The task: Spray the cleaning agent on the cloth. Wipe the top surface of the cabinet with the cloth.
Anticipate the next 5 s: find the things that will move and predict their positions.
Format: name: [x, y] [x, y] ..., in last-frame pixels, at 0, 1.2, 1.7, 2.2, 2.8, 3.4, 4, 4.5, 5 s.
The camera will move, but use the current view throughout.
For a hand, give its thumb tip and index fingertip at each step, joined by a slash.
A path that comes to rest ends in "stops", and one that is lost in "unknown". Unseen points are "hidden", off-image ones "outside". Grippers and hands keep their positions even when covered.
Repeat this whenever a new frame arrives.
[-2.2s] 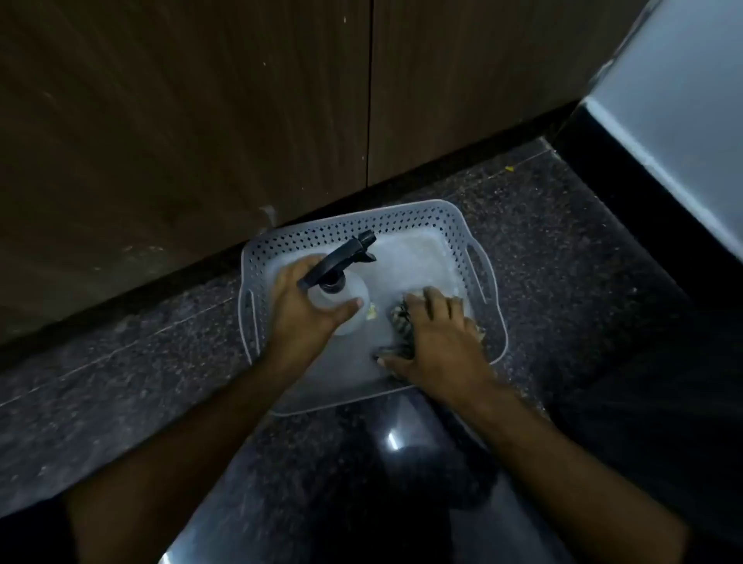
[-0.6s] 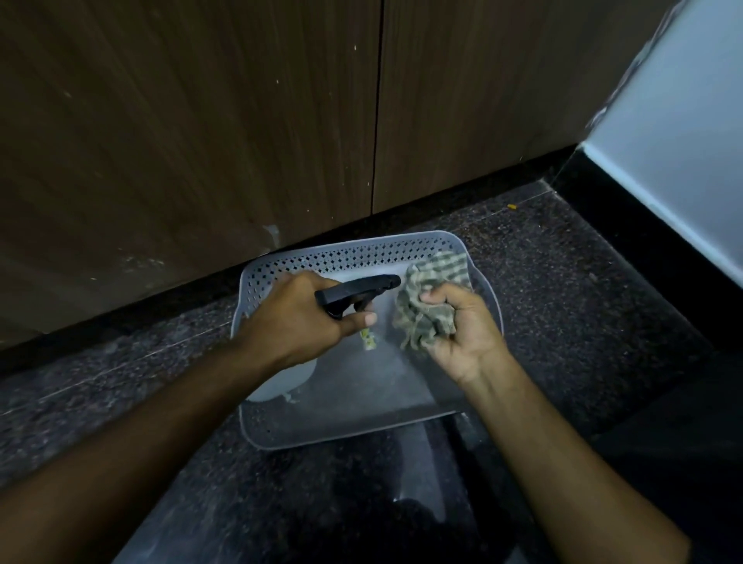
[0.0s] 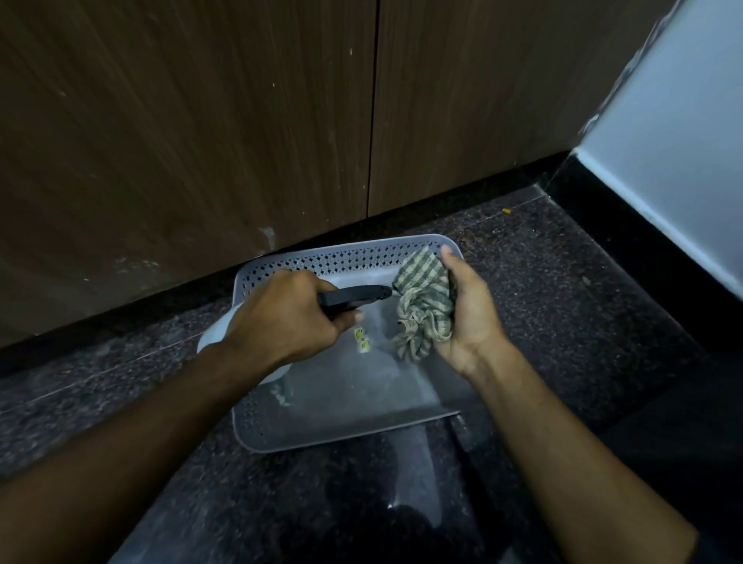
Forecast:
white spray bottle with black trigger: [279, 329] [292, 325] [295, 324] [288, 325] [313, 314] [314, 322] [322, 303] stops
green checkered cloth: [424, 301] [435, 287] [421, 292] [444, 270] [434, 281] [409, 291] [442, 231] hidden hidden
left hand: [363, 313]/[350, 308] [354, 302]/[333, 319] [349, 280]/[328, 294] [350, 296]/[327, 316] [348, 263]/[343, 286] [346, 325]/[331, 294] [359, 166]/[383, 163] unknown
right hand: [436, 252]/[407, 267] [458, 244]/[434, 245] [446, 249]/[421, 249] [472, 227]/[441, 231] [461, 236]/[435, 237] [434, 246]/[415, 244] [452, 164]/[430, 178] unknown

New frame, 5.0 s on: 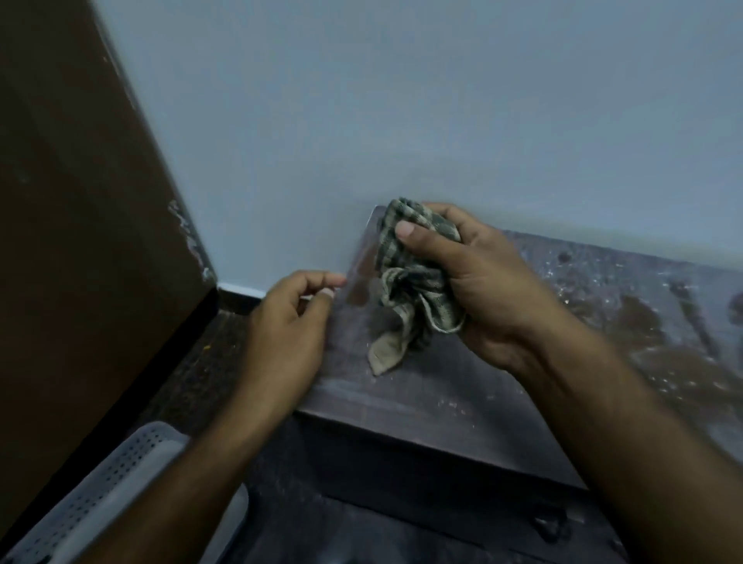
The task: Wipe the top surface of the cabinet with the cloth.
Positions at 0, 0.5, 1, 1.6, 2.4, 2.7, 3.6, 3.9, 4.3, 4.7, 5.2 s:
green checkered cloth: [414, 279] [440, 264] [433, 241] [422, 257] [338, 327] [354, 317] [321, 372] [321, 351] [347, 325] [355, 297] [365, 320]
left hand: [325, 285]/[346, 277] [334, 239]/[341, 233] [350, 235]/[352, 239] [339, 254]/[345, 265] [307, 298]/[320, 318] [292, 313]/[313, 318] [283, 322]/[302, 327] [289, 312]/[301, 324] [314, 311]/[327, 321] [310, 302]/[325, 306] [317, 306]/[330, 318]
right hand: [399, 233]/[395, 221] [422, 229]/[430, 221] [408, 219]/[421, 206] [397, 235]/[409, 216] [304, 352]/[314, 295] [315, 347]/[324, 312] [300, 406]/[304, 381] [289, 389]/[295, 368] [331, 347]/[331, 328] [344, 314]/[353, 275] [354, 340]/[355, 306]

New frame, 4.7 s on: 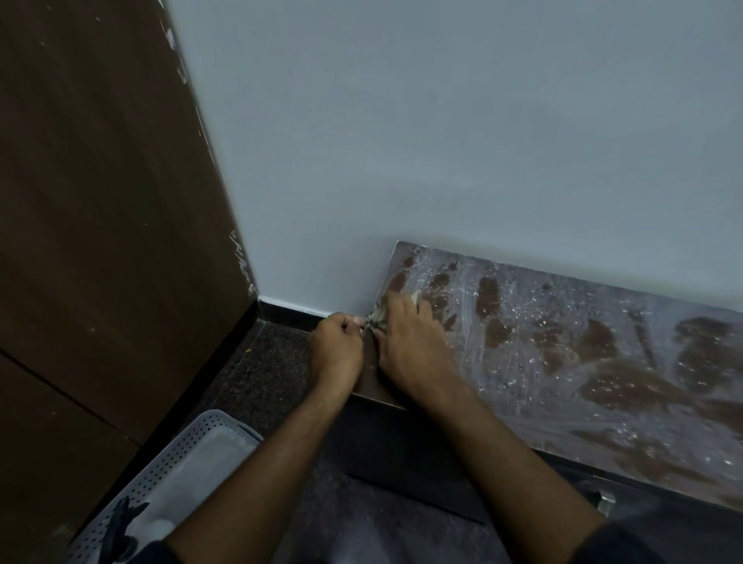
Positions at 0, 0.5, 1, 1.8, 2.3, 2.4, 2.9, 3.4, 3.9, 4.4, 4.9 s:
green checkered cloth: [385, 315] [393, 332] [384, 317] [397, 301] [407, 281] [401, 274] [384, 285] [399, 248] [403, 246] [392, 272] [366, 331]
left hand: [353, 318]/[363, 321] [357, 321]/[366, 330] [352, 324]/[361, 324] [367, 303]/[368, 310] [370, 301]/[370, 303] [370, 298]/[370, 302] [367, 297]/[370, 304] [384, 275]/[379, 291] [386, 276]/[386, 278] [359, 295]/[361, 300] [350, 308]/[357, 314]
right hand: [378, 328]/[384, 299] [385, 346]/[386, 322] [382, 325]/[378, 305] [399, 309]/[398, 283] [407, 289]/[406, 265] [395, 280]/[395, 258] [384, 292]/[380, 270] [398, 254]/[399, 236] [402, 251]/[402, 233] [390, 278]/[388, 258] [364, 347]/[358, 320]

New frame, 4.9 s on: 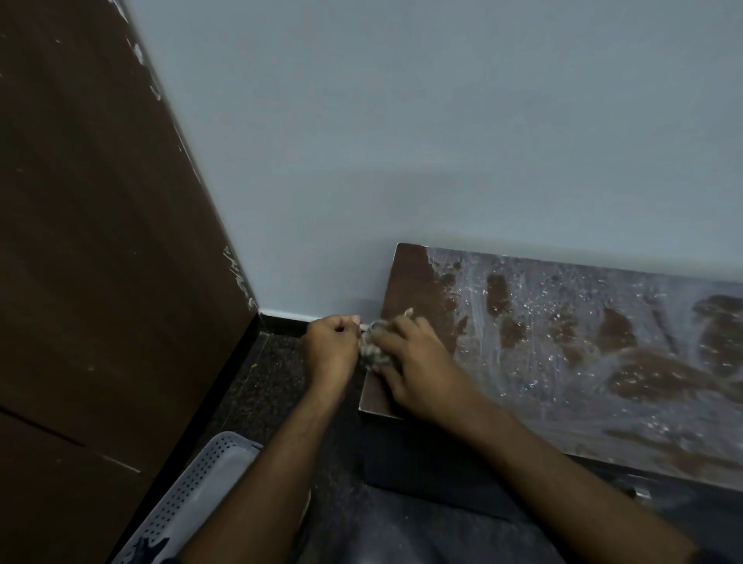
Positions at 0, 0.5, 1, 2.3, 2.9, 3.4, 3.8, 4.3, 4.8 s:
green checkered cloth: [377, 344] [384, 390] [412, 371] [458, 349] [447, 372] [444, 340] [431, 307] [459, 304] [440, 333]
left hand: [357, 319]/[365, 325] [358, 332]/[370, 329] [369, 330]/[373, 330] [415, 345]/[416, 344] [416, 324]/[420, 327] [414, 328]/[421, 337] [415, 326]/[418, 337] [412, 290]/[420, 294] [407, 294]/[413, 302]
right hand: [377, 361]/[368, 334] [393, 411]/[375, 378] [422, 385]/[406, 350] [462, 360]/[454, 331] [454, 391]/[439, 354] [446, 361]/[432, 320] [438, 326]/[430, 290] [470, 320]/[461, 281] [444, 351]/[430, 316]

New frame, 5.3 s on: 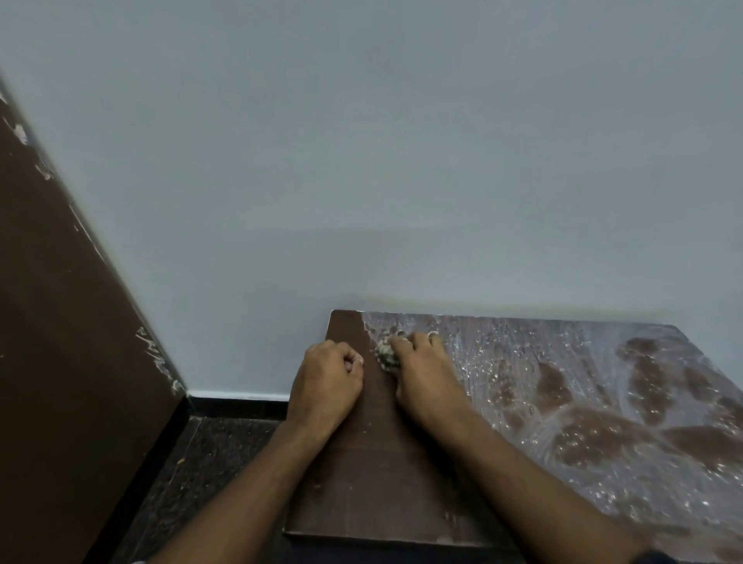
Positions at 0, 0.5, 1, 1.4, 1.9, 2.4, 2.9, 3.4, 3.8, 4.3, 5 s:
green checkered cloth: [392, 352] [369, 325] [364, 311] [391, 341] [407, 333] [411, 323] [415, 317] [429, 410] [425, 400] [444, 453] [465, 491]
left hand: [357, 355]/[358, 369] [343, 336]/[348, 343] [345, 337]/[349, 342] [374, 348]/[381, 345] [377, 341]/[378, 332] [378, 341]/[379, 333] [379, 341]/[380, 331] [393, 360]/[400, 353] [399, 390]/[403, 389] [406, 428]/[409, 429] [410, 452]/[413, 454]
right hand: [401, 363]/[392, 331] [376, 337]/[366, 312] [372, 323]/[367, 300] [399, 356]/[392, 333] [415, 344]/[407, 320] [423, 330]/[409, 305] [426, 328]/[416, 304] [439, 425]/[421, 395] [437, 416]/[418, 386] [460, 469]/[433, 429] [481, 523]/[460, 469]

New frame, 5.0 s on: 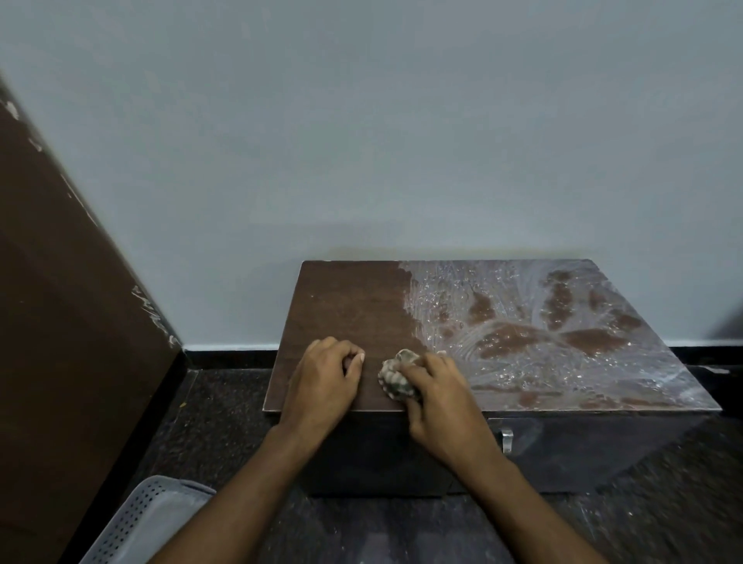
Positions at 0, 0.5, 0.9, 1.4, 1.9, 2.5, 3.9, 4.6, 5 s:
green checkered cloth: [399, 376] [377, 392] [391, 385] [401, 387] [426, 380] [417, 339] [407, 292] [401, 262] [406, 270]
left hand: [359, 353]/[362, 355] [361, 356]/[364, 358] [371, 356]/[373, 357] [384, 354]/[387, 357] [385, 360]/[387, 355] [396, 345]/[398, 340] [385, 286]/[388, 278] [392, 267]/[392, 260] [387, 265]/[390, 262]
right hand: [410, 395]/[396, 361] [385, 424]/[362, 387] [408, 408]/[386, 370] [408, 416]/[388, 376] [440, 394]/[429, 363] [423, 346]/[414, 328] [412, 297]/[406, 278] [407, 266]/[400, 252] [411, 277]/[405, 260]

